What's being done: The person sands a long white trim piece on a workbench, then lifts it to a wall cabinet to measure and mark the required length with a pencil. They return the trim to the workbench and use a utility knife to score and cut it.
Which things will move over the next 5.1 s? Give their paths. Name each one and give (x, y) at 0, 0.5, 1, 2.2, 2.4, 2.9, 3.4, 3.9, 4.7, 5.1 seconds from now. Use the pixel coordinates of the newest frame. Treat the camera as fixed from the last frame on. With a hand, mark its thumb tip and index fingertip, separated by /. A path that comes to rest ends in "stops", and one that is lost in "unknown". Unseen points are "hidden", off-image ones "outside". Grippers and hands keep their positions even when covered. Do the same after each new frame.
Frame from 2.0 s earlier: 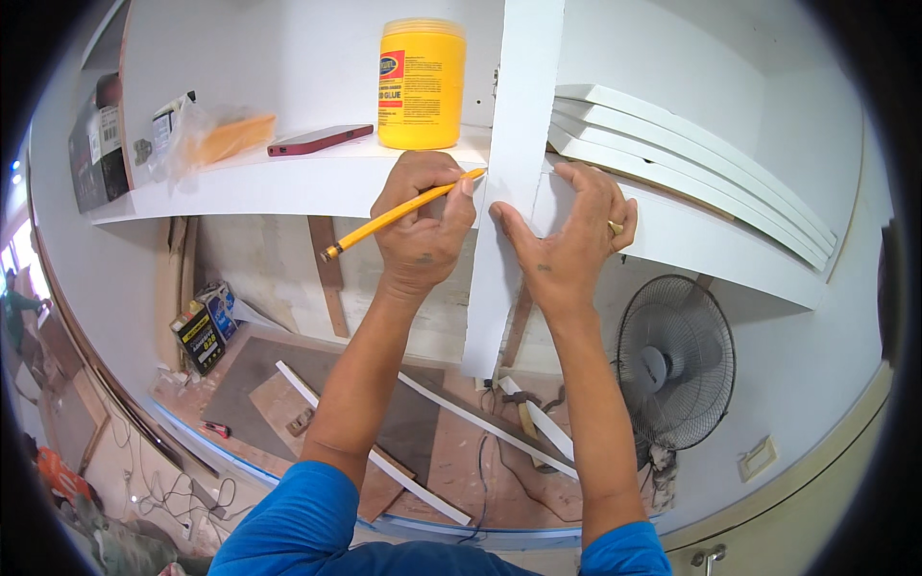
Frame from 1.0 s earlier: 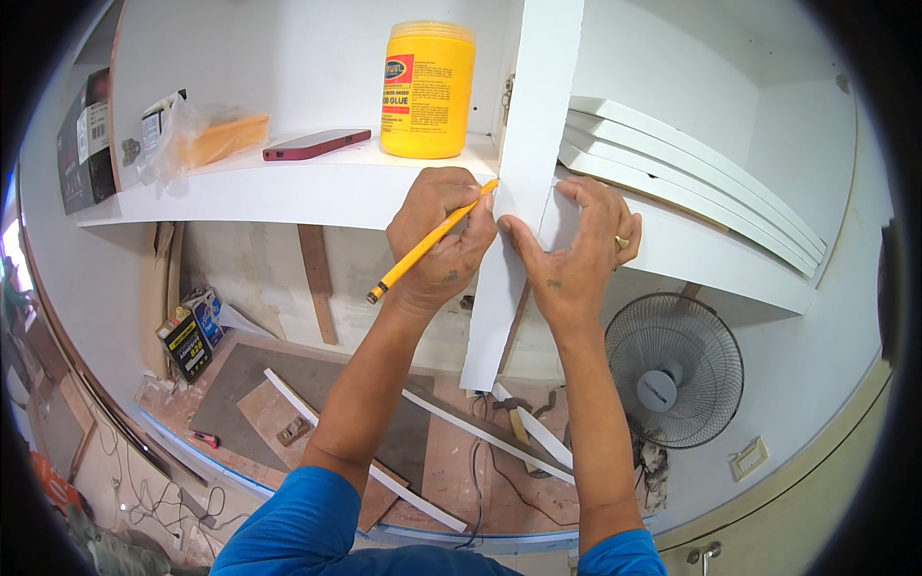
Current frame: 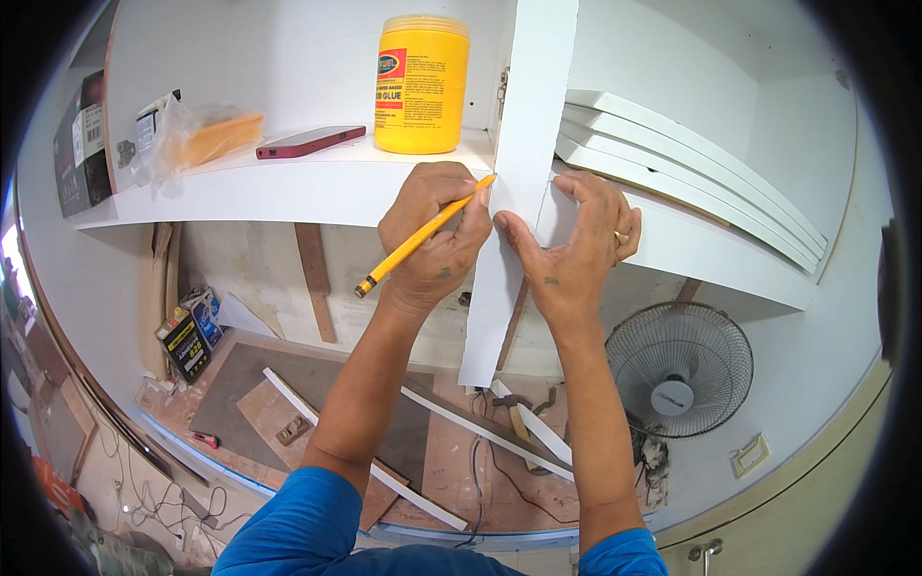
yellow pencil: (425, 235) (398, 222) (462, 243) (466, 235) (466, 235) (466, 233) (467, 231) (424, 211) hidden hidden
wide white trim strip: (530, 122) (529, 123) (524, 122) (520, 128) (518, 126) (519, 126) (520, 126) (527, 76) (508, 57) (515, 57)
left hand: (483, 193)/(471, 189) (459, 188)/(444, 179) (515, 205)/(506, 203) (523, 205)/(513, 198) (522, 205)/(512, 197) (522, 203)/(514, 194) (518, 203)/(510, 194) (481, 200)/(471, 191) unknown
right hand: (498, 226)/(558, 182) (499, 224)/(563, 179) (507, 222)/(561, 182) (506, 223)/(559, 183) (506, 223)/(558, 182) (507, 223)/(557, 182) (504, 224)/(559, 183) (499, 226)/(554, 190) (482, 222)/(533, 183) (487, 225)/(537, 189)

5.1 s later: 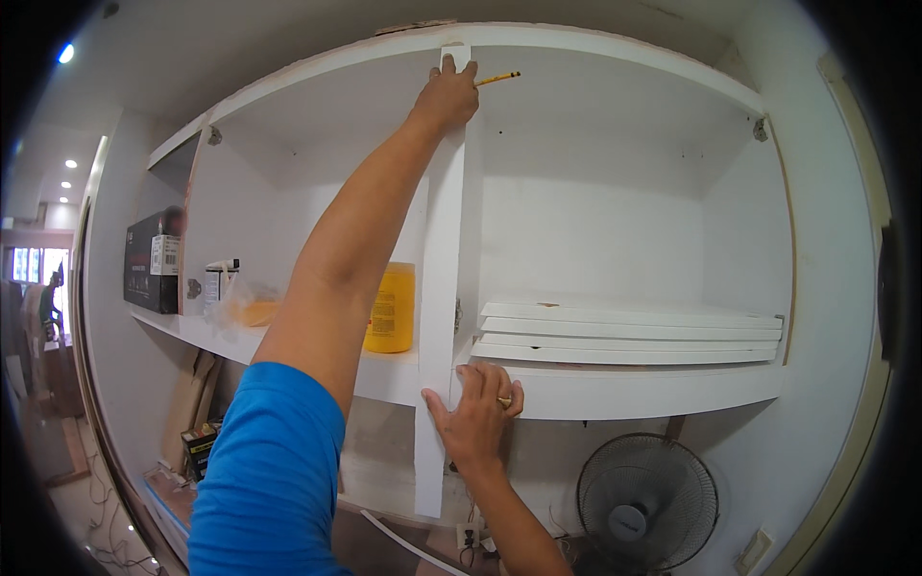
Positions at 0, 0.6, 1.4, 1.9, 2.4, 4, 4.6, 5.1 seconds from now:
yellow pencil: (491, 79) (498, 83) (319, 399) (264, 552) outside (228, 530) stops
wide white trim strip: (441, 281) (445, 277) (423, 332) (446, 385) hidden outside outside outside
red and black utility knife: (204, 527) (204, 527) (204, 527) (204, 527) (204, 527) (213, 517) (298, 574) outside
narrow white trim strip: (341, 535) (341, 535) (341, 535) (341, 535) (341, 535) (341, 535) (341, 535) (345, 572)
left hand: (470, 88)/(467, 64) (473, 87)/(470, 62) (410, 159)/(410, 178) (282, 571)/outside outside (220, 535)/(221, 535) outside outside
right hand: (428, 398)/(461, 372) (429, 397)/(464, 372) (437, 382)/(464, 352) (441, 388)/(475, 362) unknown

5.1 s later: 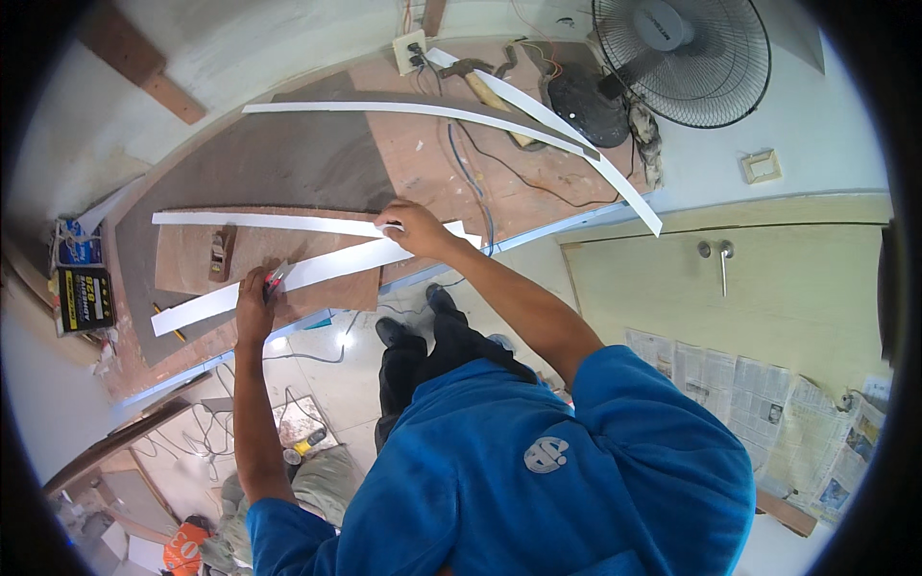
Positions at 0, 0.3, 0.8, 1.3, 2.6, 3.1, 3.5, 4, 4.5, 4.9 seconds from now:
wide white trim strip: (314, 269) (326, 267) (306, 269) (293, 277) (273, 325) (268, 326) (272, 308) (257, 320) (237, 319) (244, 319)
red and black utility knife: (272, 284) (288, 275) (337, 373) (285, 375) (301, 351) (299, 351) (282, 351) (259, 370) (224, 377) (236, 374)
narrow white trim strip: (320, 223) (302, 220) (302, 220) (302, 220) (294, 217) (363, 164) (340, 152) stops
small wooden hand plane: (222, 252) (222, 252) (222, 252) (222, 252) (222, 252) (222, 252) (222, 252) (223, 252) (315, 129) (321, 142)
brown plywood board: (267, 256) (267, 256) (267, 256) (267, 256) (267, 256) (267, 256) (268, 253) (251, 267) stops
left hand: (274, 296)/(269, 272) (269, 297)/(267, 270) (336, 362)/(324, 358) (305, 327)/(306, 330) (293, 332)/(286, 330) (294, 334)/(288, 333) (303, 315)/(293, 318) (295, 336)/(287, 333) (270, 336)/(263, 333) (276, 335)/(269, 333)
right hand: (387, 232)/(378, 225) (455, 225)/(448, 213) (453, 251)/(440, 220) (449, 265)/(430, 235) (411, 237)/(400, 215) (437, 184)/(436, 154) (356, 238)/(361, 194) (240, 241)/(209, 237) (328, 138)/(330, 110) (331, 158)/(332, 120)

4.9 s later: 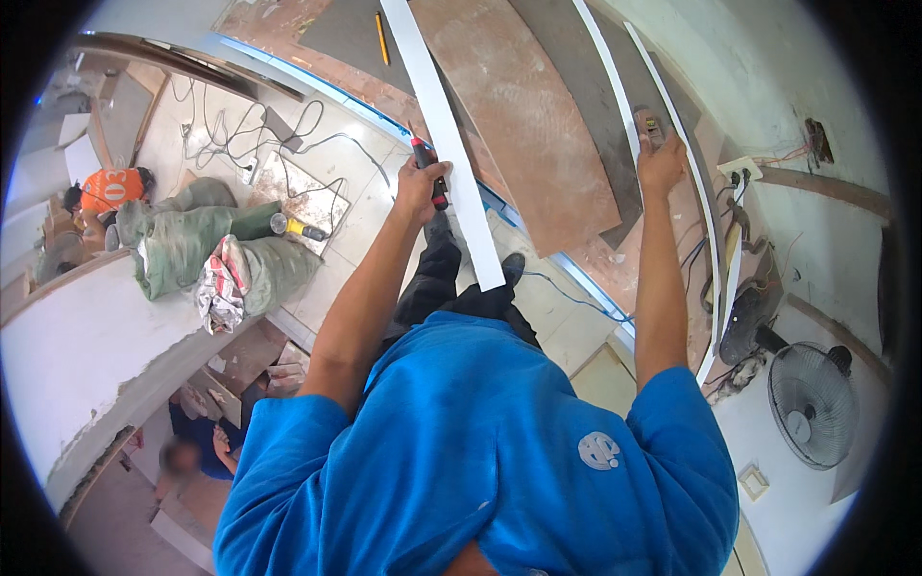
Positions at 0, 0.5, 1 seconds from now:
wide white trim strip: (442, 122) (474, 130) (458, 100)
red and black utility knife: (428, 167) (459, 165) (453, 150)
left hand: (448, 166)/(442, 157) (485, 165)/(471, 157) (476, 152)/(465, 143)
right hand: (634, 138)/(667, 126) (563, 176)/(614, 159) (590, 152)/(599, 157)

